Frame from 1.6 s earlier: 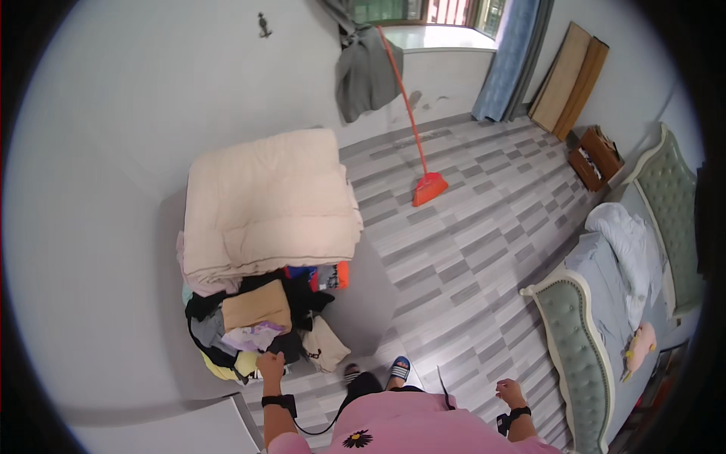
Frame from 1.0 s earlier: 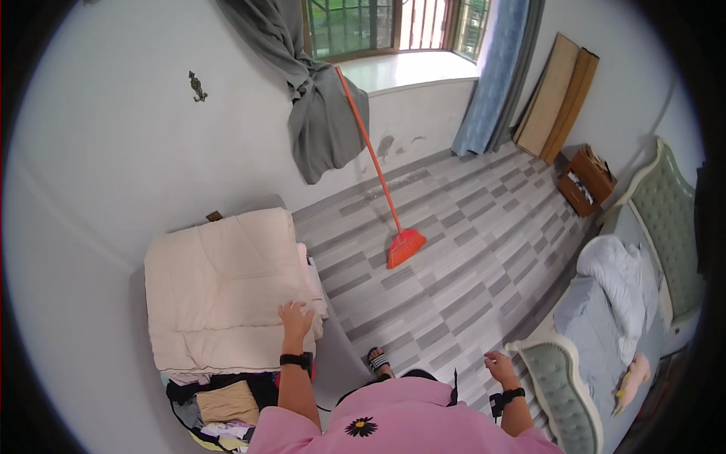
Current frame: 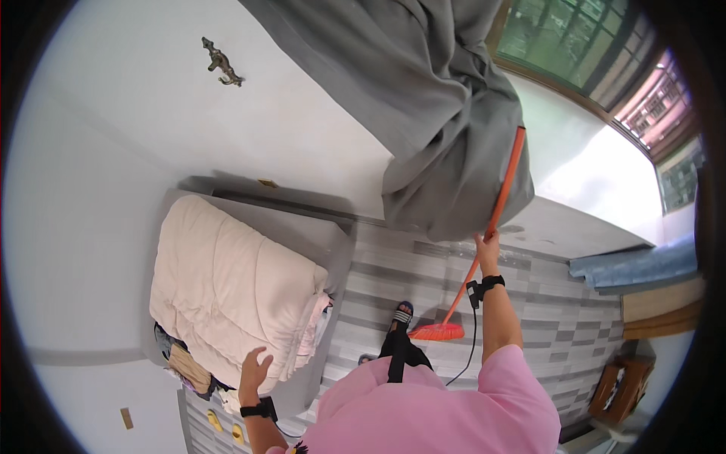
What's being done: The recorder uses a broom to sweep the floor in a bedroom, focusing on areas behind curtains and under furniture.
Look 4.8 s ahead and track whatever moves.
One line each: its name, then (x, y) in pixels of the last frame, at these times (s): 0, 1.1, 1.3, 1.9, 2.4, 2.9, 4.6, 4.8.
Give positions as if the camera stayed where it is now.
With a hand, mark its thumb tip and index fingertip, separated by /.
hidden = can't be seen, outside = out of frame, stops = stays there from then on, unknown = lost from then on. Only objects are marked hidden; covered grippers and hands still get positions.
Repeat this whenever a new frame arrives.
red-orange broom: (482, 247) (427, 266) (426, 260) (399, 267) (456, 290) (495, 324) (583, 327) (579, 317)
left hand: (269, 360)/(262, 350) (460, 272)/(466, 264) (420, 244)/(425, 237) (384, 241)/(384, 238) (480, 302)/(483, 301) (502, 317)/(505, 320) (602, 329)/(604, 325) (598, 314)/(599, 312)
right hand: (475, 235)/(489, 229) (532, 260)/(522, 272) (572, 243)/(561, 256) (446, 238)/(442, 239) (581, 329)/(579, 333) (576, 373)/(573, 376) unknown

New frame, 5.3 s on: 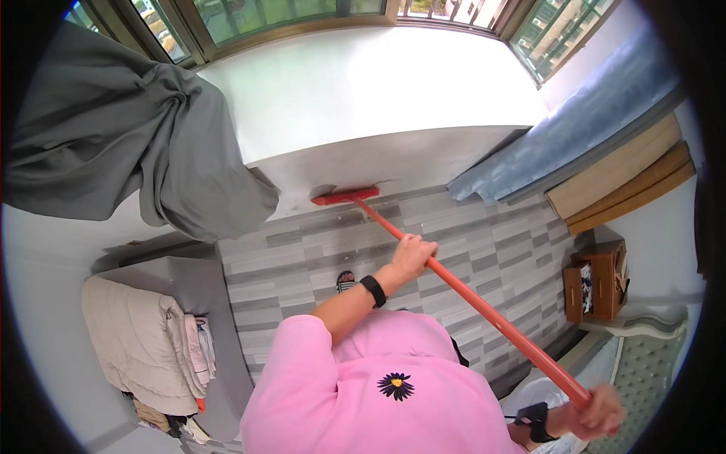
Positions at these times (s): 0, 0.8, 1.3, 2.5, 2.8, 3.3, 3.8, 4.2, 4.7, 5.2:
red-orange broom: (433, 263) (410, 276) (415, 286) (351, 325) (260, 273) (249, 284) (254, 289) (252, 290) (257, 285) (260, 288)
left hand: (427, 261)/(428, 259) (404, 265)/(403, 263) (407, 277)/(408, 275) (345, 307)/(344, 303) (280, 290)/(277, 288) (267, 294)/(267, 294) (268, 299)/(268, 300) (270, 299)/(268, 297) (272, 295)/(273, 295) (277, 300)/(277, 299)
right hand: (611, 425)/(596, 429) (594, 441)/(587, 439) (587, 443)/(579, 439) (431, 391)/(430, 384) (426, 354)/(428, 327) (414, 337)/(411, 316) (432, 346)/(429, 331) (430, 345)/(428, 331) unknown

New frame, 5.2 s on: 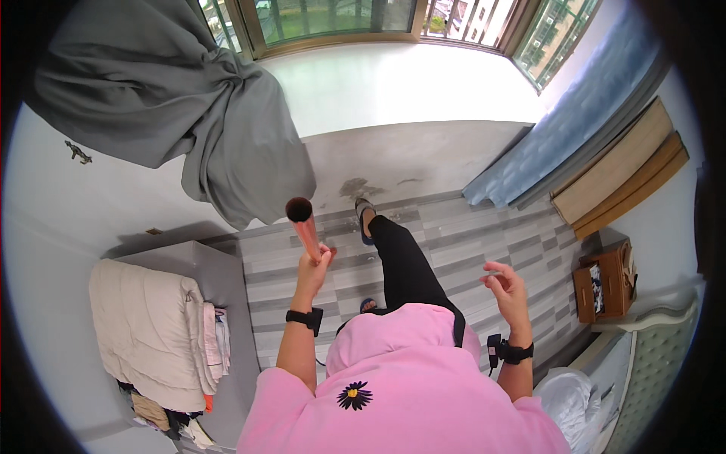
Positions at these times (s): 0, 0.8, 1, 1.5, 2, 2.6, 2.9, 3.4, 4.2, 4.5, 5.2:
red-orange broom: (311, 244) (305, 249) (307, 244) (299, 255) (314, 247) (318, 249) (318, 251) (338, 249) (485, 239) (494, 215) (509, 229)
left hand: (327, 256)/(326, 256) (321, 255)/(320, 255) (324, 253)/(322, 253) (318, 261)/(317, 258) (329, 256)/(329, 256) (330, 257)/(329, 258) (331, 258)/(330, 258) (343, 260)/(342, 256) (482, 253)/(490, 243) (492, 230)/(498, 223) (502, 243)/(510, 237)
right hand: (490, 280)/(487, 266) (492, 276)/(488, 262) (493, 277)/(490, 263) (480, 275)/(476, 262) (485, 283)/(483, 270) (485, 287)/(481, 275) (487, 282)/(484, 270) (477, 279)/(476, 262) (636, 302)/(632, 286) (634, 300)/(632, 279) (635, 282)/(631, 269)

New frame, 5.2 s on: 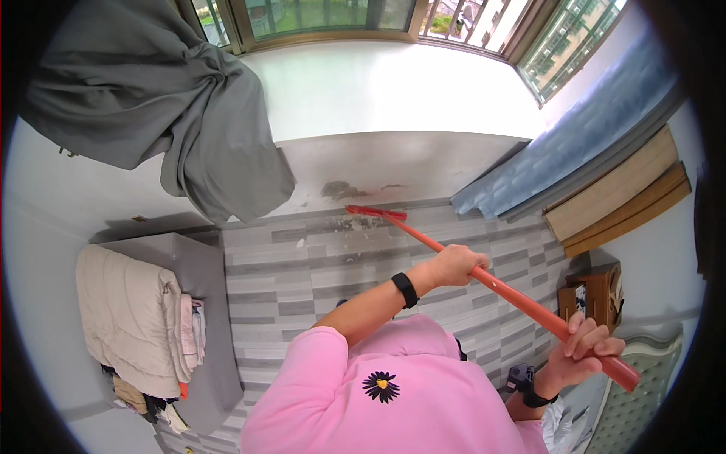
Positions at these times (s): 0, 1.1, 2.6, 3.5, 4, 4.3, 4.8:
red-orange broom: (474, 271) (478, 254) (498, 266) (360, 268) (438, 266) (366, 285) (418, 273)
left hand: (472, 276)/(480, 272) (463, 256)/(472, 251) (480, 270)/(486, 265) (347, 274)/(349, 271) (431, 276)/(435, 274) (363, 297)/(364, 295) (420, 284)/(423, 281)
right hand: (595, 372)/(598, 350) (580, 343)/(583, 325) (611, 320)/(607, 309) (447, 272)/(446, 284) (571, 290)/(558, 306) (486, 278)/(488, 298) (533, 275)/(534, 298)

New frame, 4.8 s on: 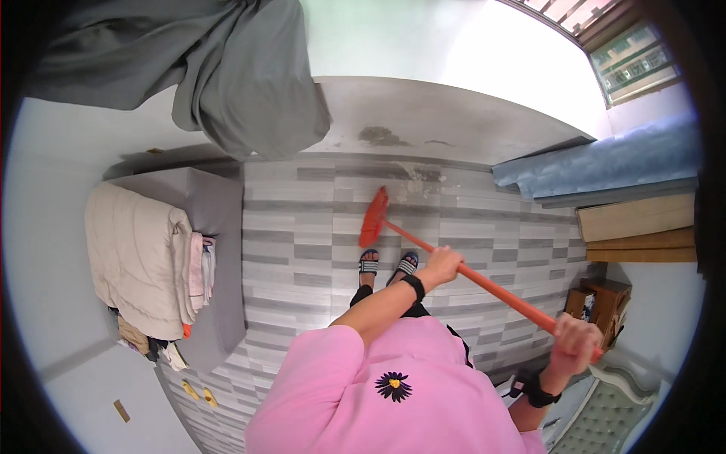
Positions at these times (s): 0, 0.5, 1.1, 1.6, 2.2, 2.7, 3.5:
red-orange broom: (462, 268) (391, 289) (481, 277) (316, 297) (361, 225) (317, 217) (433, 246)
left hand: (454, 268)/(458, 266) (381, 290)/(382, 288) (466, 279)/(469, 275) (317, 302)/(313, 300) (375, 237)/(378, 236) (332, 229)/(332, 226) (430, 257)/(436, 256)
right hand: (588, 333)/(577, 352) (500, 302)/(508, 311) (615, 308)/(605, 319) (368, 287)/(376, 289) (478, 206)/(490, 226) (448, 194)/(457, 221) (570, 339)/(557, 357)

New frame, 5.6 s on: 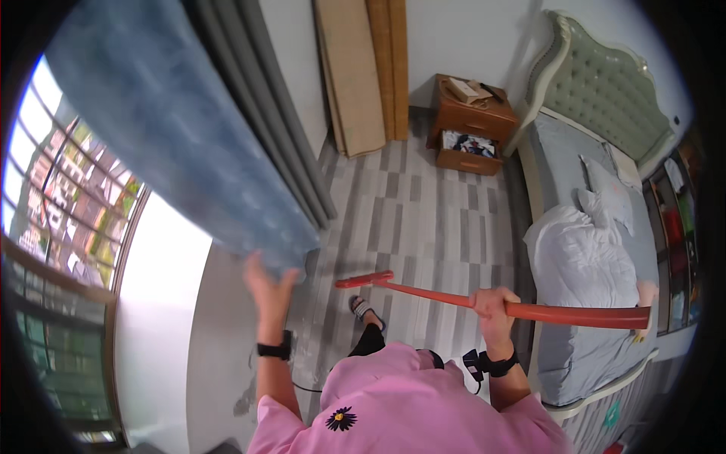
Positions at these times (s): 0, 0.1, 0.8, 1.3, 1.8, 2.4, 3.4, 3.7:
red-orange broom: (465, 301) (449, 253) (434, 161) (449, 206) (428, 140) (400, 157) (368, 143) (389, 156)
blue curtain: (181, 142) (181, 142) (239, 68) (253, 60) (267, 48) (254, 55) (270, 61) (252, 67)
straight-hanging dark grey curtain: (263, 108) (263, 108) (254, 47) (262, 48) (267, 42) (256, 56) (272, 56) (256, 64)
left hand: (302, 281)/(271, 260) (226, 243)/(187, 242) (288, 136)/(266, 129) (268, 111)/(257, 115) (273, 106)/(263, 112) (268, 115)/(262, 115) (261, 114)/(253, 122) (257, 129)/(250, 130)
right hand: (489, 295)/(491, 312) (467, 244)/(472, 262) (454, 153)/(447, 160) (440, 204)/(442, 212) (423, 138)/(426, 141) (396, 153)/(398, 159) (362, 139)/(362, 143) (382, 154)/(378, 158)

